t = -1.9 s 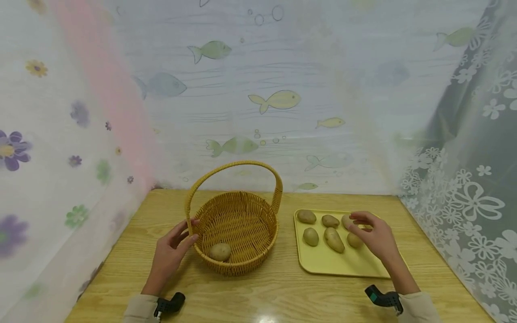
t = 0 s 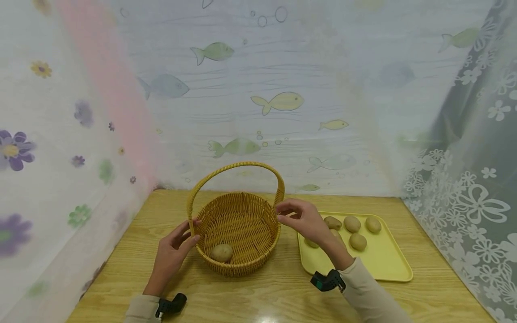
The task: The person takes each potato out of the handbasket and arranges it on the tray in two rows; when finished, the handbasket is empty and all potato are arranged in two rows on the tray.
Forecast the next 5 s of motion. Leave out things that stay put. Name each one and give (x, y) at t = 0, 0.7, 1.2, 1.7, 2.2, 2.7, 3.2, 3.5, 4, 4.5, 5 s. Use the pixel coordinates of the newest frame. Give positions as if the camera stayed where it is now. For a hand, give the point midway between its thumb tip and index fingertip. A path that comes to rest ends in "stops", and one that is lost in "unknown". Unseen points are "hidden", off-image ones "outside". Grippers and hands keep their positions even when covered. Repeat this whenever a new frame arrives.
round pale potato: (222, 252) (222, 252) (222, 252) (222, 252) (222, 252) (222, 252) (222, 252) (222, 252) (221, 253) (221, 249) (219, 238)
right hand: (274, 212) (252, 219) (239, 224) (230, 226) (219, 235) (215, 238) (215, 246) (216, 249) (216, 252) (217, 248) (215, 237)

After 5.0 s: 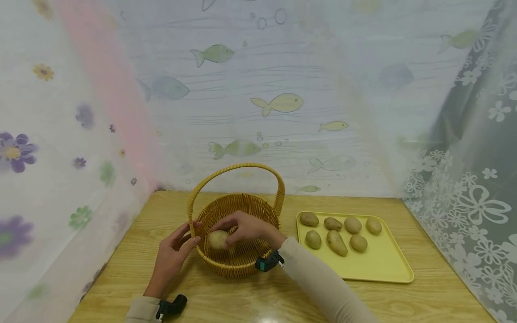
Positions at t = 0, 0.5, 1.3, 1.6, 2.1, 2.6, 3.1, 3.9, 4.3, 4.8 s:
round pale potato: (220, 240) (220, 228) (227, 225) (230, 223) (237, 220) (246, 219) (254, 217) (269, 215) (276, 214) (286, 214)
right hand: (215, 238) (216, 227) (223, 224) (225, 223) (233, 220) (241, 218) (250, 216) (265, 214) (272, 212) (284, 212)

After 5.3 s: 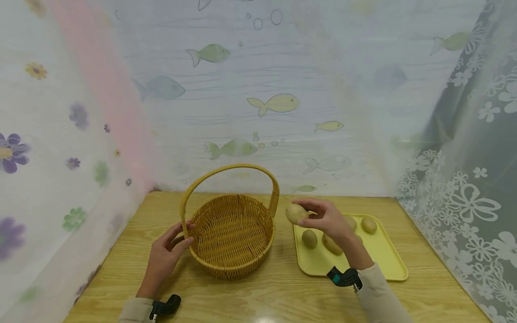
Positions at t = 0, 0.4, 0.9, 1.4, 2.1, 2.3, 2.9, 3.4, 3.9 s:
round pale potato: (296, 214) (306, 215) (319, 216) (332, 222) (351, 222) (353, 223) (370, 222) (375, 228) (376, 234)
right hand: (292, 212) (303, 213) (316, 213) (331, 218) (348, 218) (352, 219) (368, 218) (373, 224) (372, 230)

